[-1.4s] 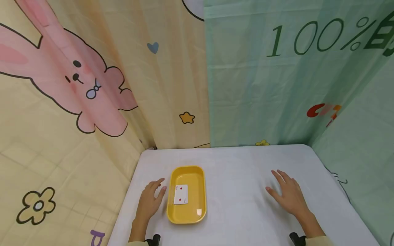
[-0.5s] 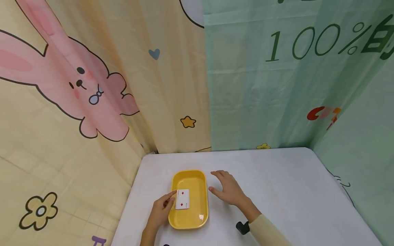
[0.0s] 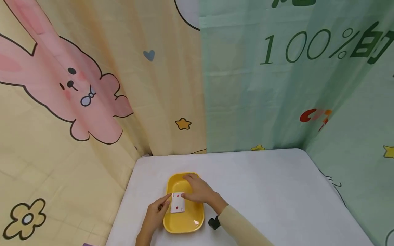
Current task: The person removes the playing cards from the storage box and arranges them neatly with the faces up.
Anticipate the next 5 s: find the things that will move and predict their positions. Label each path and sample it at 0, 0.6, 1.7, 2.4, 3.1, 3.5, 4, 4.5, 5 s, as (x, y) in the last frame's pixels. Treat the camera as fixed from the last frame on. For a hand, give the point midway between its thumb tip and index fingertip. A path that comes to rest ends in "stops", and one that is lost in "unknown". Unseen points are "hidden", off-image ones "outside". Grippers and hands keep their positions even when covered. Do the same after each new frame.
two of diamonds playing card: (178, 202) (177, 201) (179, 196) (197, 183) (216, 183) stops
right hand: (181, 187) (175, 198) (178, 197) (197, 185) (216, 185) (217, 188) (217, 188) (217, 186) (206, 178)

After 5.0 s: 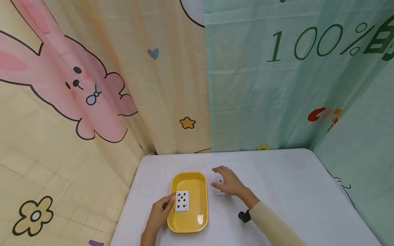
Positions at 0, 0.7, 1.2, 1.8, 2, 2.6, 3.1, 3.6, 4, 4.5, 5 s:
seven of spades playing card: (182, 201) (182, 201) (182, 201) (181, 201) (181, 201) (181, 200) (188, 194) (202, 186) (217, 182) (232, 184) (236, 186)
right hand: (210, 178) (185, 188) (180, 195) (179, 203) (179, 205) (179, 203) (186, 196) (201, 187) (216, 184) (231, 186) (235, 187)

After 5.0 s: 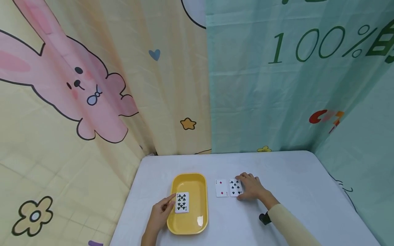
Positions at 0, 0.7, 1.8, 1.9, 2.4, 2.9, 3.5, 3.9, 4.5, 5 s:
ten of clubs playing card: (182, 202) (182, 202) (182, 202) (182, 202) (182, 202) (182, 202) (181, 203) (182, 202) (183, 200) (193, 188)
right hand: (235, 189) (235, 189) (213, 183) (207, 183) (189, 191) (183, 197) (181, 202) (181, 205) (183, 201) (193, 190)

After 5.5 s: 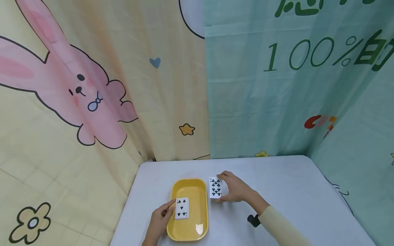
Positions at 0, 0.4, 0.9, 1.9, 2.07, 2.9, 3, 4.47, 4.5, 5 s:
ten of clubs playing card: (215, 187) (237, 186) (249, 191) stops
right hand: (216, 189) (238, 188) (250, 193) (249, 193) (249, 193) (244, 186) (241, 185) (178, 201) (177, 202) (178, 214)

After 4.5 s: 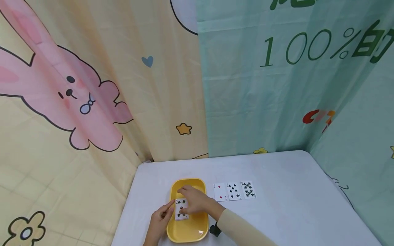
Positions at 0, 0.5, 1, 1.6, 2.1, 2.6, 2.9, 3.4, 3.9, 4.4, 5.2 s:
five of clubs playing card: (181, 208) (181, 209) (181, 209) (181, 209) (184, 205) (193, 198) (199, 195) (223, 187) (243, 183) (260, 185) (264, 188)
right hand: (176, 203) (178, 215) (177, 213) (177, 212) (180, 208) (190, 200) (196, 196) (219, 188) (241, 185) (257, 187) (262, 190)

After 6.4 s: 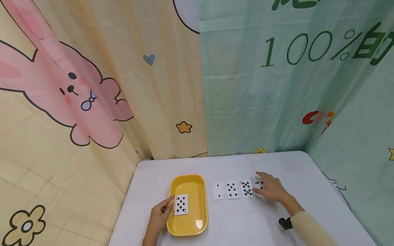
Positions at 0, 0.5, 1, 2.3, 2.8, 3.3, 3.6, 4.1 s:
eight of spades playing card: (181, 204) (181, 204) (181, 204) (181, 205) (181, 205) (181, 203) (185, 198) (200, 191)
right hand: (254, 182) (230, 180) (201, 186) (178, 206) (179, 208) (179, 206) (184, 200) (199, 192)

